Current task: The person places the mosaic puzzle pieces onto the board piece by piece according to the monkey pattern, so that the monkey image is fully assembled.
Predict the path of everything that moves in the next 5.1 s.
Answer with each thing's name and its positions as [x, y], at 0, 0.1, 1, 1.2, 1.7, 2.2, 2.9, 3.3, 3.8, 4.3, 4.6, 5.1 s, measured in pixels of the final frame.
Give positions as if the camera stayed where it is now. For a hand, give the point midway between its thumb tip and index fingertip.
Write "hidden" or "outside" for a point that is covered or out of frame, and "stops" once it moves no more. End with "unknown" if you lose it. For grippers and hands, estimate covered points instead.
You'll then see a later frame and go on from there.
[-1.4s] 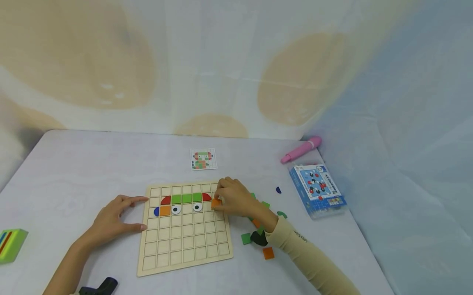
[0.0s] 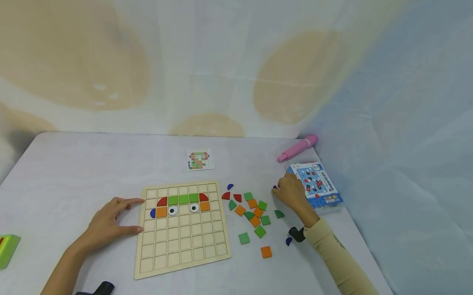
blue semicircle tile: [275, 187] [275, 187] [274, 186] [274, 186] [245, 193] [215, 202] [212, 206] stops
right hand: [277, 190] [278, 189] [273, 188] [273, 188] [245, 195] [214, 205] [216, 206] [223, 198] [237, 190] [228, 196] [230, 191] [230, 195]

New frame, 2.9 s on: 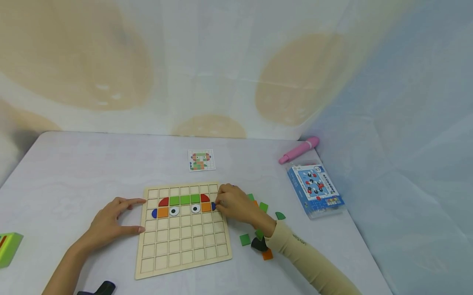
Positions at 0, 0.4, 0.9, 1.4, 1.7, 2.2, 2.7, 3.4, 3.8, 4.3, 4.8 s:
red quarter-circle tile: [227, 197] [227, 197] [227, 197] [227, 196] [228, 196] [227, 194] [228, 191] [164, 223] stops
right hand: [218, 207] [224, 200] [239, 192] [230, 197] [231, 192] [231, 196] [229, 195] [168, 225] [167, 225] [166, 225] [165, 222]

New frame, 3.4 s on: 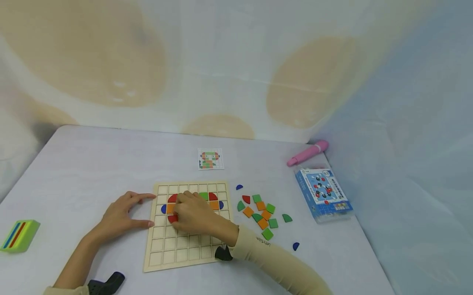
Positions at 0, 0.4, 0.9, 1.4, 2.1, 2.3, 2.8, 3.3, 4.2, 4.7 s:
green square tile: hidden hidden hidden hidden hidden hidden [270, 207] [244, 204] [182, 218] [182, 218]
right hand: [177, 221] [176, 221] [174, 221] [173, 218] [228, 200] [254, 200] [271, 210] [246, 206] [183, 219] [188, 215]

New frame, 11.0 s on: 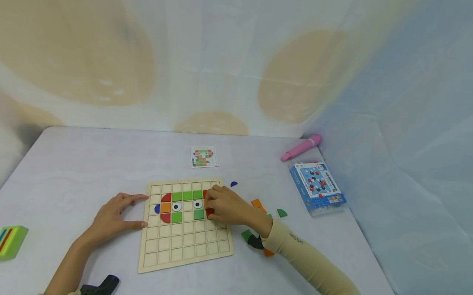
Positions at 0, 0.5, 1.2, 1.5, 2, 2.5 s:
right hand: [208, 214] [206, 214] [242, 216] [253, 215] [236, 187] [235, 188]

